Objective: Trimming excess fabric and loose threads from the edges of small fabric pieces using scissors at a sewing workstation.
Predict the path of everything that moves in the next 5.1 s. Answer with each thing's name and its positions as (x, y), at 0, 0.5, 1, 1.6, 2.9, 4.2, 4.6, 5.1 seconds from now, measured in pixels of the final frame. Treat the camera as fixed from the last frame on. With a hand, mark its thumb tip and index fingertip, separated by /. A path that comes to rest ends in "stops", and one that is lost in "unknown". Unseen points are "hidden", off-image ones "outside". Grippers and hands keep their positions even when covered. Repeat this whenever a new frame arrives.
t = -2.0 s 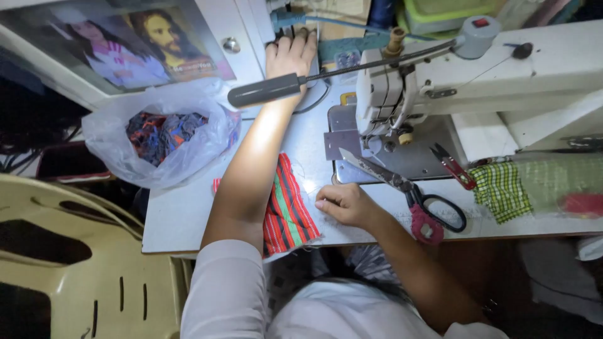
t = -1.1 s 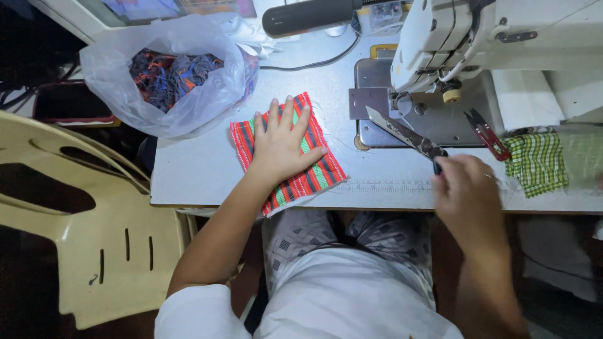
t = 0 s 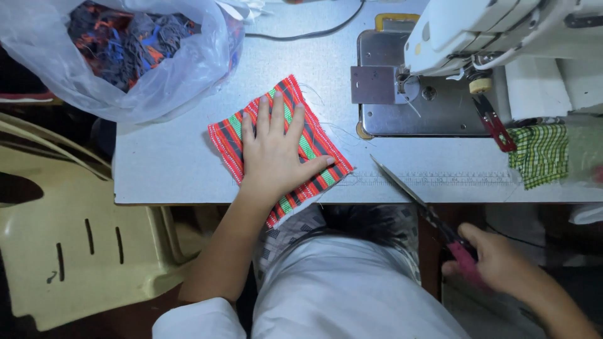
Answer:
red striped fabric square: (281, 151) (269, 149) (266, 150) (264, 152) (269, 166) (273, 172) stops
large pink-handled scissors: (433, 218) (411, 226) (404, 222) (403, 221) (393, 210) (391, 211) (383, 208) (382, 207)
left hand: (334, 159)/(300, 105) (329, 154)/(296, 106) (329, 156)/(295, 108) (329, 158)/(294, 109) (333, 169)/(298, 118) (335, 175)/(301, 124) stops
right hand: (442, 267)/(469, 255) (424, 269)/(431, 264) (405, 269)/(430, 263) (407, 265)/(438, 263) (397, 254)/(416, 251) (393, 252)/(415, 250) (385, 246)/(399, 245) (384, 246)/(409, 245)

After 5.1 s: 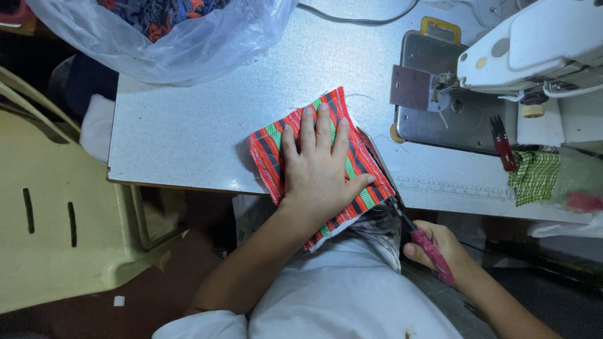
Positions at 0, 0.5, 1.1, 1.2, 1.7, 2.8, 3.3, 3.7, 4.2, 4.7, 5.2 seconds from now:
red striped fabric square: (322, 168) (323, 171) (317, 172) (315, 171) (319, 175) (334, 187) (333, 188) (331, 189) (331, 189) (327, 191) (322, 187)
large pink-handled scissors: (399, 209) (403, 205) (405, 197) (405, 196) (401, 199) (403, 184) (404, 186) (402, 183) (403, 179) (402, 171) (397, 165)
left hand: (374, 177)/(343, 120) (355, 158)/(338, 111) (356, 157)/(334, 106) (356, 156)/(334, 106) (351, 139)/(328, 114) (355, 112)/(346, 79) (355, 115)/(347, 82) (354, 115)/(347, 83) (349, 104)/(329, 110) (350, 108)/(351, 117) (350, 104)/(340, 113)
right hand: (402, 248)/(423, 249) (404, 245)/(431, 246) (407, 233)/(418, 232) (406, 233)/(415, 232) (398, 232)/(418, 235) (401, 233)/(386, 203) (401, 233)/(388, 199) (394, 231)/(385, 204) (394, 227)/(389, 207) (398, 223)/(390, 196) (392, 220)/(388, 193)

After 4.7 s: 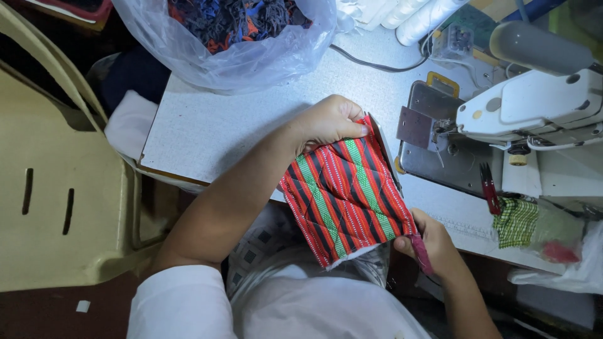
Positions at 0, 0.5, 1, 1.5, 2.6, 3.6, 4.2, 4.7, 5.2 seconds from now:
red striped fabric square: (349, 194) (343, 192) (345, 192) (332, 180) (349, 182) stops
large pink-handled scissors: (403, 196) (399, 190) (401, 187) (421, 203) (437, 232) (426, 227) (420, 229) (435, 233) (437, 232)
left hand: (367, 132)/(367, 140) (367, 130)/(358, 136) (367, 132)/(358, 138) (330, 108)/(336, 101) (351, 32)/(358, 31) (356, 92)/(350, 96) (368, 112)/(376, 115) outside (328, 144)/(342, 147)
right hand: (397, 242)/(389, 219) (391, 238)/(388, 216) (393, 232)/(391, 217) (422, 245)/(440, 251) (423, 271)/(447, 284) (412, 267)/(437, 275) (415, 270)/(424, 271) (422, 271)/(446, 282) (421, 271)/(451, 284)

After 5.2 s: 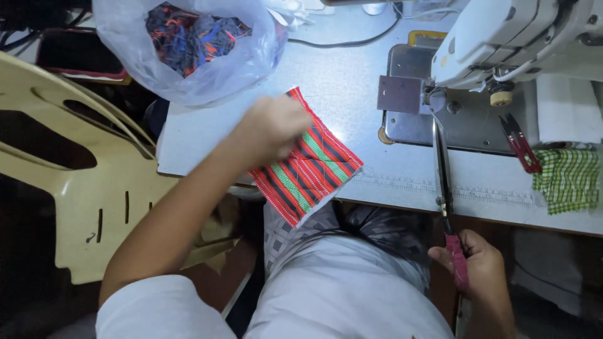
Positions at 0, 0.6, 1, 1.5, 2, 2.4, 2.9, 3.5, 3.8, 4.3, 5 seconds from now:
red striped fabric square: (301, 160) (296, 147) (298, 146) (298, 145) (297, 144) (298, 144) (293, 141) (294, 140) (307, 137) (306, 142) (309, 150)
large pink-handled scissors: (445, 205) (429, 214) (413, 213) (408, 167) (410, 161) (405, 155) (455, 182) (443, 204) (419, 229) (423, 249) (413, 236)
left hand: (283, 131)/(291, 132) (344, 125)/(335, 109) (370, 109)/(360, 113) (364, 99)/(355, 96) (369, 96)/(356, 97) (371, 90)/(354, 94) (206, 30)/(201, 40) (321, 173)/(329, 129) (353, 161)/(339, 112) (354, 165)/(355, 134) (352, 173)/(352, 140)
right hand: (430, 250)/(466, 261) (418, 261)/(447, 265) (406, 260)/(420, 257) (402, 208)/(434, 216) (396, 203)/(432, 209) (392, 195)/(426, 203) (433, 227)/(481, 242) (431, 248)/(458, 253) (420, 279)/(440, 275) (421, 288)/(446, 290) (426, 272)/(436, 271)

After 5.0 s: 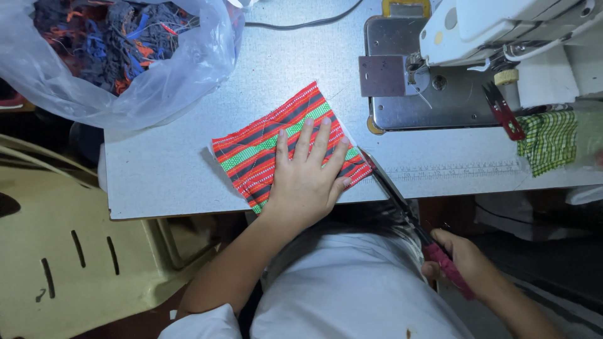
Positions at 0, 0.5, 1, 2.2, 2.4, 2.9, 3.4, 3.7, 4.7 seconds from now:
red striped fabric square: (290, 153) (290, 153) (292, 156) (297, 172) (297, 171) (296, 174) stops
large pink-handled scissors: (413, 222) (411, 218) (411, 218) (398, 204) (398, 205) (395, 206) (391, 198) (386, 193) (384, 181)
left hand: (350, 177)/(345, 141) (349, 177)/(343, 140) (336, 154)/(332, 133) (337, 170)/(333, 136) (337, 171)/(331, 134) (336, 170)/(328, 126) (338, 172)/(327, 129) stops
right hand: (431, 256)/(443, 255) (412, 261)/(434, 261) (415, 261)/(435, 262) (407, 251)/(425, 249) (404, 250)/(432, 249) (402, 251)/(425, 255) (399, 244)/(424, 241) (390, 231)/(415, 239) (392, 207)/(418, 226)

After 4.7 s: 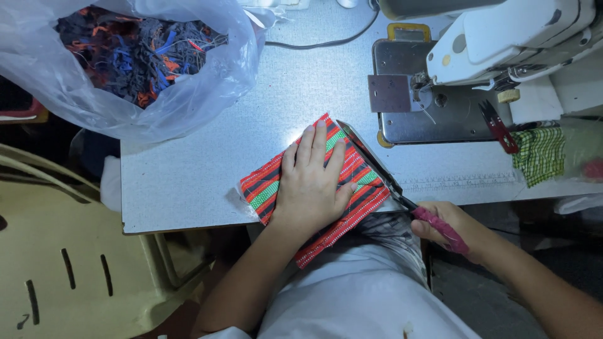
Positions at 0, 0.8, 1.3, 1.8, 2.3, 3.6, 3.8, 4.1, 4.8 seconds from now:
red striped fabric square: (314, 190) (297, 189) (295, 172) (297, 162) (297, 162) (304, 141) (304, 141) (307, 143) (315, 146)
large pink-handled scissors: (396, 192) (411, 194) (442, 213) (441, 215) (432, 216) (412, 236) (408, 235) (404, 234) (401, 235)
left hand: (355, 186)/(341, 143) (339, 188)/(329, 145) (353, 127)/(358, 126) (260, 25)/(267, 21) (167, 49)/(144, 63) (342, 181)/(334, 179) (347, 176)/(340, 177) (352, 178)/(345, 177) (336, 164)/(330, 170)
right hand: (405, 217)/(430, 235) (437, 224)/(440, 240) (465, 255)/(459, 256) (457, 252)/(453, 261) (437, 261)/(439, 255) (423, 277)/(432, 267) (427, 279)/(428, 270) (432, 271)/(431, 267) (431, 272)/(431, 269)

